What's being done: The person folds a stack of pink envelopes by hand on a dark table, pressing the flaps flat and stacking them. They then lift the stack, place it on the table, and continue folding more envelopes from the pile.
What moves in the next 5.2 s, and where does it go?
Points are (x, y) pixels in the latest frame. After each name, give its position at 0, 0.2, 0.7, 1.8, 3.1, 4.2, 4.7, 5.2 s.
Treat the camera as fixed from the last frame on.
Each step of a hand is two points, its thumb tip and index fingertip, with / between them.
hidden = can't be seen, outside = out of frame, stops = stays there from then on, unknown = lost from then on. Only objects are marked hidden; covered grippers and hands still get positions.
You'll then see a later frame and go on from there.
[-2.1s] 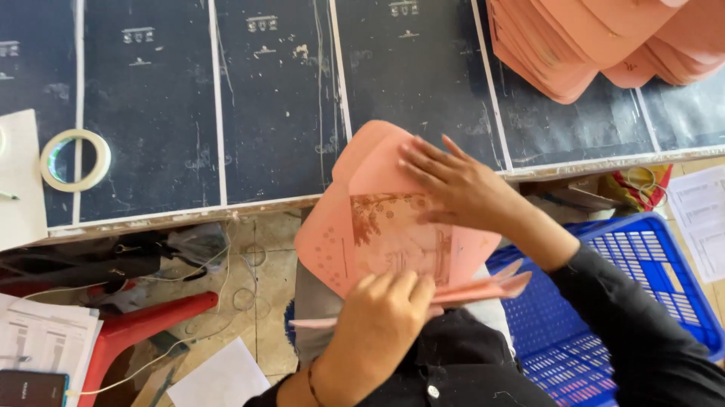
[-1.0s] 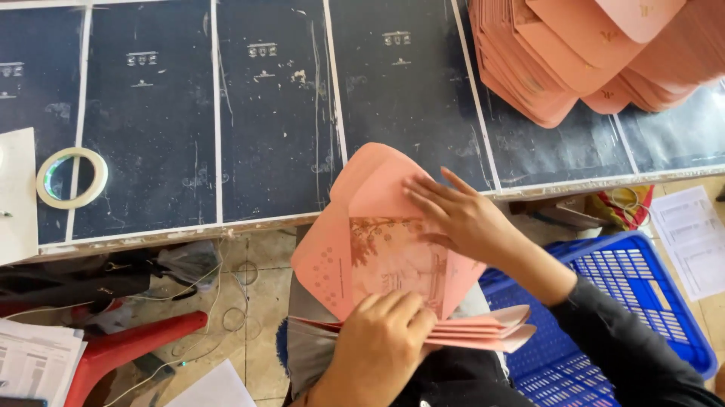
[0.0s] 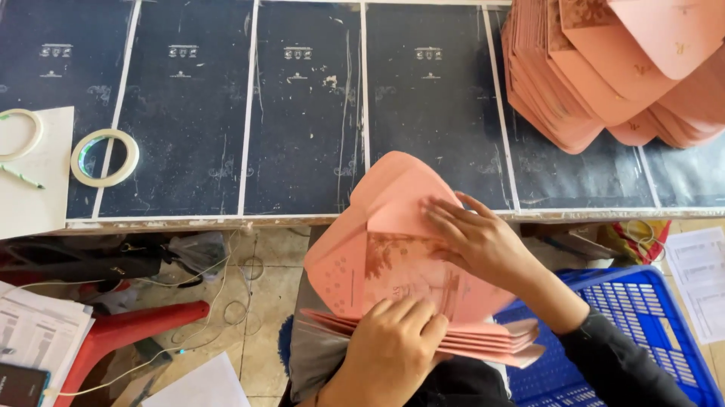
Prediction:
left hand: (428, 322)/(430, 334) (447, 343)/(431, 306) (450, 339)/(427, 299) (458, 348)/(464, 280) (456, 343)/(426, 294) (450, 362)/(443, 314) (454, 359)/(434, 307) (449, 352)/(440, 325)
right hand: (430, 255)/(422, 211) (456, 255)/(432, 239) (451, 279)/(429, 256) (456, 240)/(438, 212) (458, 237)/(450, 247) (441, 251)/(431, 210) (452, 262)/(435, 248) (443, 262)/(425, 228)

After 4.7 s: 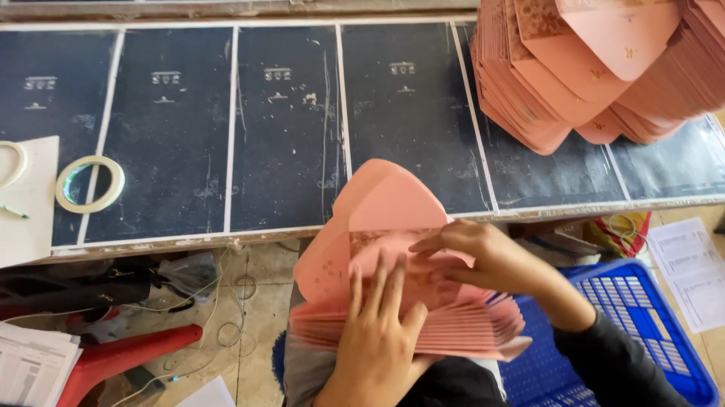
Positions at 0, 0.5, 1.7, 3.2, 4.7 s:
stack of pink envelopes: (399, 271) (398, 279) (398, 276) (383, 288) (391, 291)
left hand: (441, 361)/(418, 311) (436, 354)/(425, 327) (443, 358)/(424, 309) (456, 341)/(470, 296) (467, 405)/(469, 299)
right hand: (433, 265)/(415, 253) (425, 266)/(405, 235) (455, 257)/(430, 254) (430, 245)/(404, 212) (438, 250)/(421, 214)

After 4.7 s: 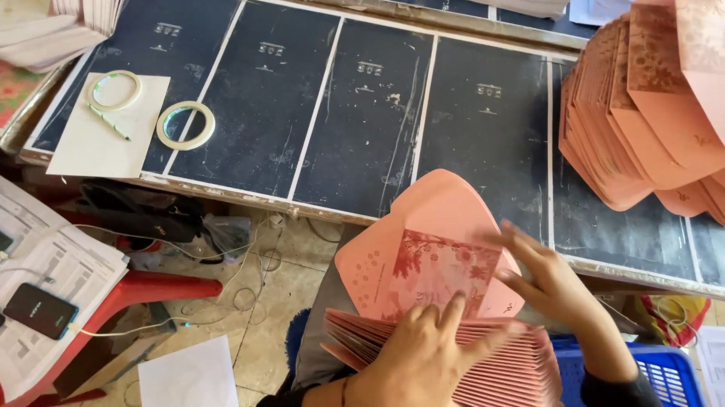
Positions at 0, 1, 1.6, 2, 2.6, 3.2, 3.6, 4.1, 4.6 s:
left hand: outside/(524, 325) outside/(525, 325) (459, 339)/(482, 295) (473, 360)/(512, 318) (465, 357)/(501, 321) (465, 347)/(470, 338) (468, 361)/(515, 318) (455, 350)/(492, 307) (465, 345)/(492, 301)
right hand: (496, 271)/(486, 232) (483, 265)/(480, 216) (462, 264)/(464, 212) (475, 259)/(470, 209) (463, 269)/(468, 213) (465, 265)/(464, 226) (457, 268)/(462, 210) (457, 265)/(455, 221) (460, 271)/(464, 208)

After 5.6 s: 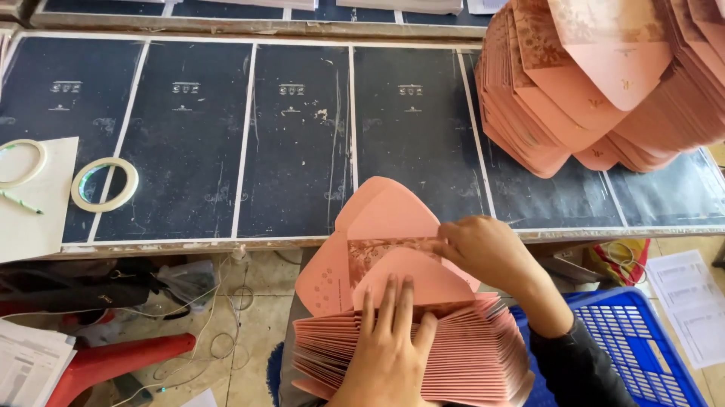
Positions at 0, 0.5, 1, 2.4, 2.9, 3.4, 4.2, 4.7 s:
stack of pink envelopes: (406, 300) (408, 300) (405, 300) (414, 292) (419, 294) (411, 295) stops
left hand: (456, 394)/(429, 321) (448, 406)/(432, 314) (421, 343)/(439, 314) (419, 324)/(414, 303) (438, 333)/(426, 313) (445, 336)/(423, 315) (446, 341)/(438, 296) (452, 338)/(432, 281)
right hand: (430, 243)/(451, 246) (429, 219)/(451, 234) (410, 256)/(396, 212) (425, 250)/(415, 237) (419, 259)/(406, 233) (423, 259)/(409, 231) (420, 259)/(404, 222) (416, 255)/(401, 213)

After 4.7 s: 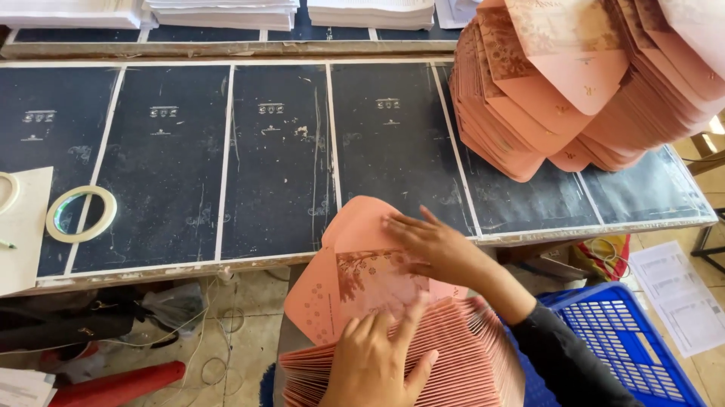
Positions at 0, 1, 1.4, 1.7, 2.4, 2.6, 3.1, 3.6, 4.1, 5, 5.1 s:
left hand: (437, 353)/(415, 296) (440, 364)/(419, 307) (443, 365)/(420, 298) (444, 369)/(408, 320) (445, 363)/(412, 301) (446, 371)/(409, 327) (446, 361)/(407, 324) (446, 369)/(407, 324) (446, 367)/(407, 317) (442, 363)/(424, 298) (443, 367)/(412, 310)
right hand: (399, 271)/(382, 230) (399, 266)/(381, 234) (405, 263)/(387, 227) (419, 285)/(399, 280) (405, 266)/(386, 234) (414, 294)/(402, 294) (415, 282)/(398, 275) (410, 253)/(396, 225) (414, 232)/(406, 211) (405, 271)/(384, 231) (408, 272)/(388, 236)

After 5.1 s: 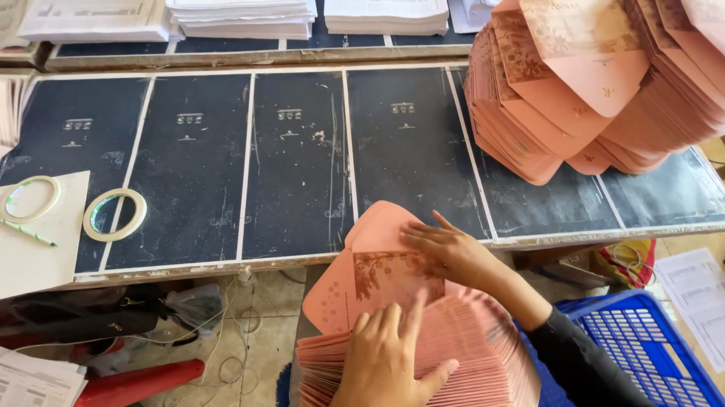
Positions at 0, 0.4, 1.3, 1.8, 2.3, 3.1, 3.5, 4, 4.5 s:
left hand: (456, 364)/(425, 308) (461, 365)/(441, 296) (446, 330)/(438, 296) (445, 331)/(426, 302) (443, 331)/(423, 301) (440, 328)/(413, 297) (442, 330)/(419, 286) (443, 331)/(421, 294) (441, 335)/(424, 281)
right hand: (422, 271)/(401, 235) (422, 269)/(399, 233) (430, 265)/(420, 268) (437, 272)/(424, 273) (420, 280)/(404, 274) (428, 238)/(422, 229) (412, 255)/(394, 219) (421, 248)/(407, 237) (424, 231)/(433, 248)

